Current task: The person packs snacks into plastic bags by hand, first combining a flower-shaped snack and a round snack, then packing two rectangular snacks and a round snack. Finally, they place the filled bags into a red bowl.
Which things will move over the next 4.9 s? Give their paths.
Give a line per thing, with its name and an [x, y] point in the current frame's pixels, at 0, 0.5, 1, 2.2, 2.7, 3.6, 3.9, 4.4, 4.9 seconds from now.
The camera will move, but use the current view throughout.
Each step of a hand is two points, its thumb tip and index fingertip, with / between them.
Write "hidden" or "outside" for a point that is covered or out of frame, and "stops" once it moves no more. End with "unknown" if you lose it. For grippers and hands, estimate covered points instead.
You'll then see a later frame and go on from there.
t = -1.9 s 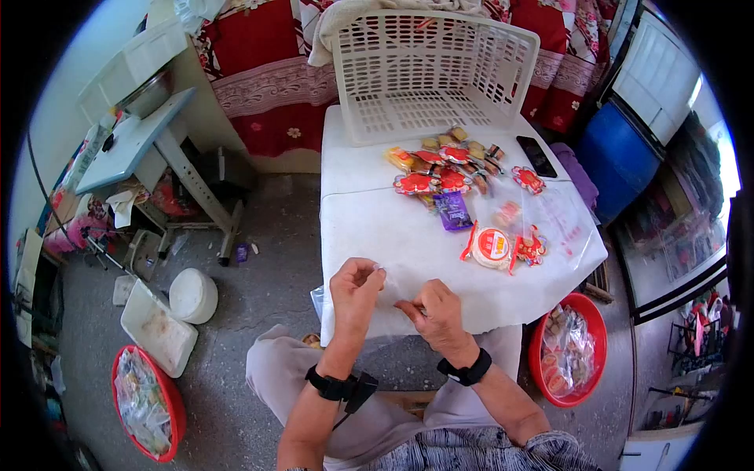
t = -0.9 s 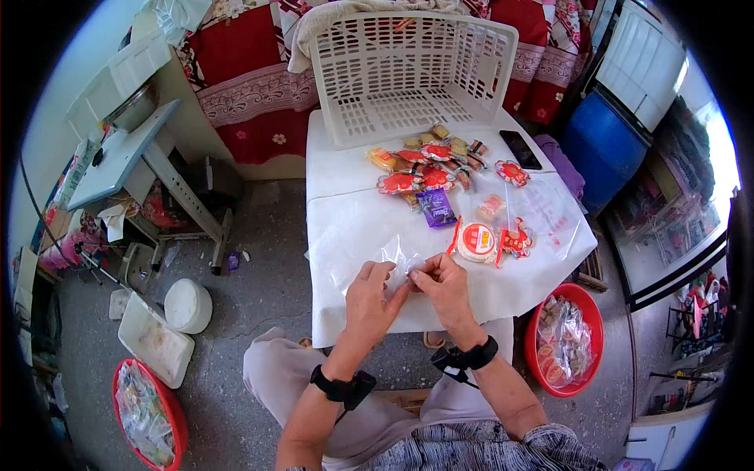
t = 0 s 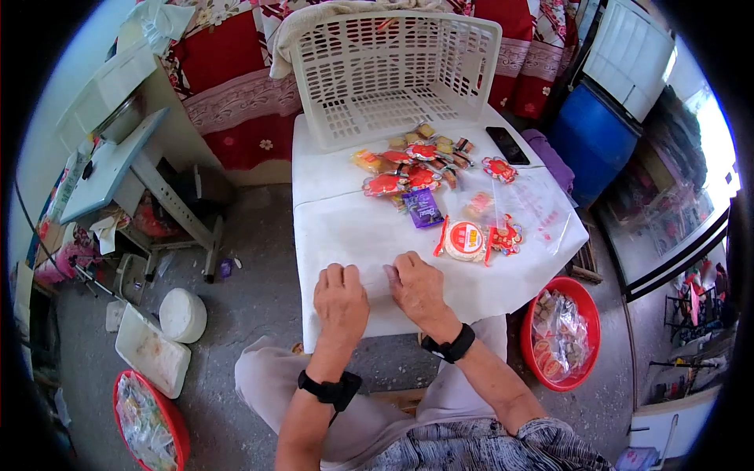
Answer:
clear plastic bag: [351, 253] [366, 248] [373, 251] [361, 253] [366, 257] [345, 248] [349, 248] [362, 251] [355, 252]
red flower-shaped snack pack: [505, 237] [505, 237] [501, 236] [408, 288] [375, 254] [344, 238] stops
red flower-shaped snack pack: [384, 185] [384, 185] [384, 185] [384, 185] [384, 185] [384, 178] [418, 203] [433, 295] [424, 319]
left hand: [353, 282]/[356, 272] [354, 293]/[357, 282] [359, 294]/[364, 281] [367, 293]/[368, 271] [372, 296]/[376, 270] [365, 299]/[366, 274] [367, 292]/[366, 285] [365, 288]/[363, 291] [364, 288]/[360, 290]
right hand: [387, 269]/[398, 267] [409, 271]/[416, 255] [505, 219]/[505, 203] [426, 276]/[426, 279] [401, 277]/[387, 269] [382, 182]/[384, 178] [443, 212]/[446, 210] [446, 293]/[462, 266] [439, 308]/[448, 310]

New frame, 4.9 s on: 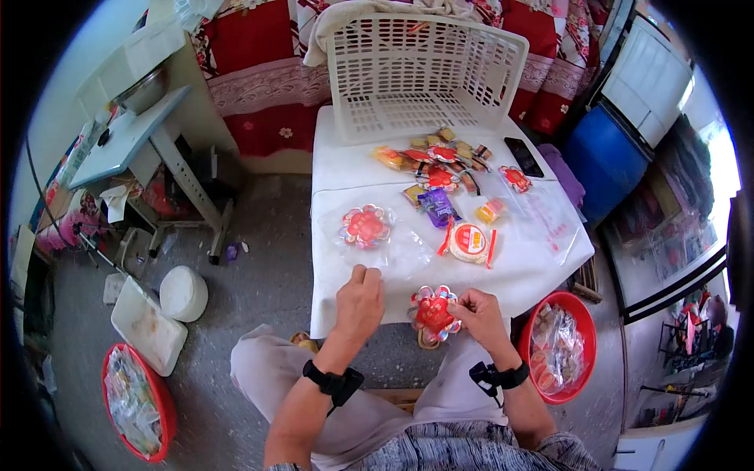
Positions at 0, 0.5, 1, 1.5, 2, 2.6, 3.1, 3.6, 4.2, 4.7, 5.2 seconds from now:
clear plastic bag: [377, 239] [376, 241] [379, 247] [400, 307] [572, 333] [569, 339] [558, 352] stops
red flower-shaped snack pack: [366, 226] [366, 226] [366, 226] [383, 288] [584, 305] hidden hidden hidden hidden hidden hidden
red flower-shaped snack pack: [435, 313] [404, 269] [383, 243] [416, 300] [594, 326] hidden hidden hidden hidden hidden hidden
clear plastic bag: hidden hidden hidden hidden hidden hidden [541, 215] [544, 214] [389, 254] [352, 265] [358, 269]
left hand: [378, 277]/[375, 279] [388, 285]/[388, 275] [386, 300]/[394, 279] [437, 363]/[446, 351] [434, 341]/[436, 319] [425, 317]/[430, 304] [409, 301]/[413, 293] [403, 297]/[405, 292] [384, 270]/[392, 264] [343, 254]/[330, 253] [377, 259]/[372, 241]
right hand: [449, 305]/[457, 308] [426, 268]/[427, 277] [442, 282]/[431, 282] [447, 305]/[425, 294] [606, 343]/[590, 328] [557, 328]/[550, 332] [454, 247]/[461, 230] [516, 210]/[515, 199] [398, 324]/[395, 288] [407, 274]/[399, 282] [417, 280]/[412, 279]

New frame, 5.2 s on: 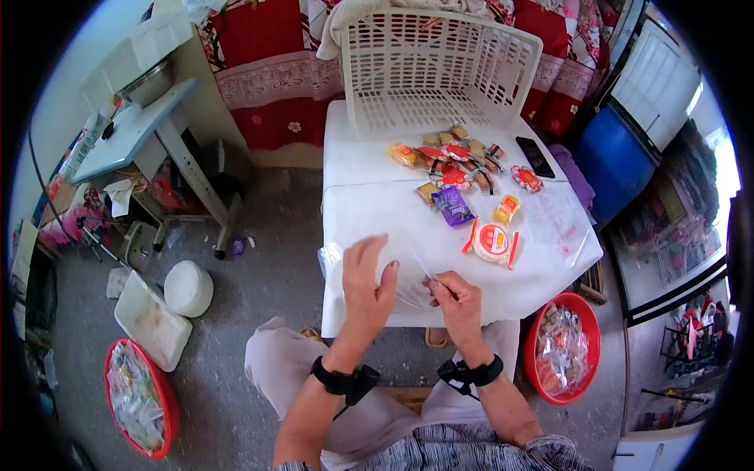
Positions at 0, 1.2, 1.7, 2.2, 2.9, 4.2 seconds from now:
clear plastic bag: [375, 268] [382, 278] [369, 276] [379, 270] [395, 227] [387, 226]
purple snack packet: [452, 206] [452, 206] [452, 206] [452, 206] [452, 206] [468, 202]
left hand: [393, 259]/[389, 239] [404, 269]/[401, 278] [406, 281]/[406, 278] [410, 289]/[418, 278] [395, 276]/[401, 270] [386, 273]/[384, 275]
right hand: [431, 280]/[426, 278] [407, 288]/[434, 289] [417, 286]/[425, 287] [427, 269]/[434, 273] [427, 246]/[435, 243] [461, 212]/[470, 207]

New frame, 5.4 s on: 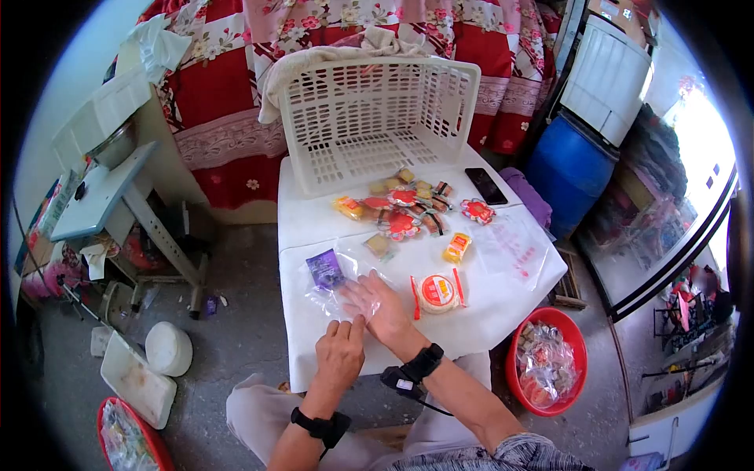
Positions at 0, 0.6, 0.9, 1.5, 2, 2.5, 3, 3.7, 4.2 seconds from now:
clear plastic bag: [348, 280] [347, 284] [348, 286] [345, 286] [350, 287] [382, 251] [308, 265] [325, 278] [326, 277]
purple snack packet: [325, 270] [325, 267] [325, 267] [325, 267] [332, 273] [391, 310] [383, 312] [516, 249] [515, 257]
left hand: [356, 332]/[360, 315] [351, 335]/[352, 314] [352, 338]/[355, 319] [357, 338]/[358, 326] [360, 341]/[359, 321] [359, 314]/[371, 296] [326, 304]/[326, 293] [341, 324]/[342, 316] [343, 323]/[343, 321]
right hand: [373, 269]/[355, 273] [405, 316]/[401, 304] [411, 306]/[410, 301] [341, 240]/[346, 233] [328, 242]/[330, 242] [371, 193]/[371, 195] [385, 314]/[376, 280] [511, 259]/[520, 243] [430, 288]/[432, 258]

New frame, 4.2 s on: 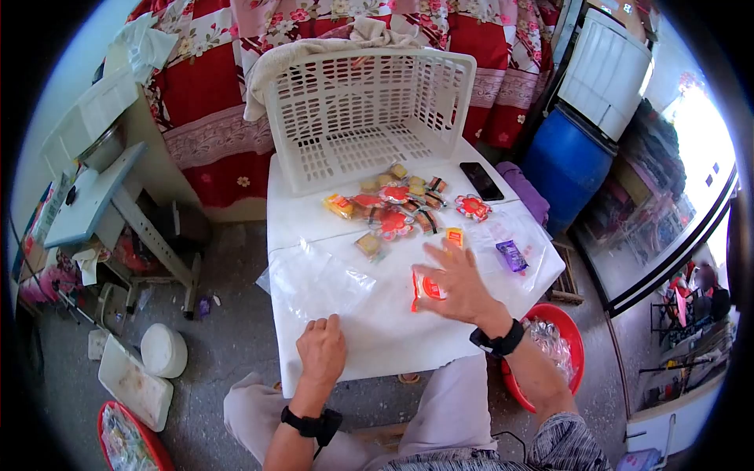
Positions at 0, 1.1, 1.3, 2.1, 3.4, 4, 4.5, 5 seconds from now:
clear plastic bag: [316, 280] [324, 287] [325, 285] [338, 288] [337, 294] [346, 301] [343, 300] [344, 309]
round rice cracker pack: [431, 288] [487, 278] stops
small square wrapped pastry: [377, 225] [377, 225] [373, 220] [387, 326] [340, 284] stops
small square wrapped pastry: [369, 245] [369, 245] [369, 245] [369, 245] [369, 245] [373, 260] [400, 324] [355, 335]
left hand: [334, 327]/[334, 325] [339, 339]/[339, 329] [341, 336]/[341, 328] [348, 337]/[349, 320] [349, 345]/[354, 327] [344, 351]/[347, 337] [341, 348]/[345, 336] [354, 351]/[356, 341]
right hand: [423, 290]/[425, 259] [371, 227]/[373, 205] [364, 224]/[368, 203] [395, 313]/[395, 317] [382, 295]/[361, 287] [366, 254]/[371, 247] [410, 321]/[402, 321] [364, 328]/[362, 328]

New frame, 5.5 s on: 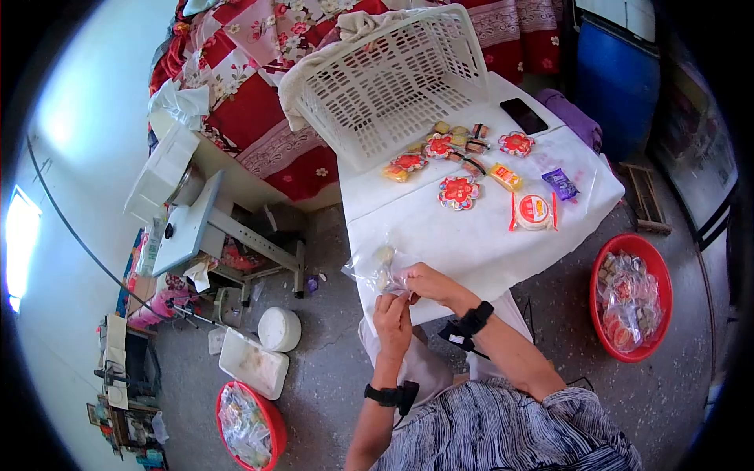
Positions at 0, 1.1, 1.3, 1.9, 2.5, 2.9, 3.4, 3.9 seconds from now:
clear plastic bag: [381, 267] [411, 254] [417, 251] stops
small square wrapped pastry: [384, 254] [406, 230] stops
small square wrapped pastry: [381, 278] [399, 251] stops
small square wrapped pastry: [472, 167] [472, 167] [472, 167] [474, 166] [456, 284] [435, 256] [426, 247] [427, 241]
left hand: [405, 300]/[407, 292] [405, 293]/[406, 276] [418, 299]/[418, 276] [423, 298]/[421, 273] [423, 288]/[422, 275] [430, 291]/[429, 274] [421, 290]/[421, 275] [417, 292]/[416, 273]
right hand: [401, 282]/[388, 284] [427, 289]/[424, 282] [439, 290]/[437, 281] [474, 169]/[474, 169] [463, 278]/[464, 289] [451, 270]/[448, 275] [434, 291]/[426, 273] [459, 186]/[464, 187]

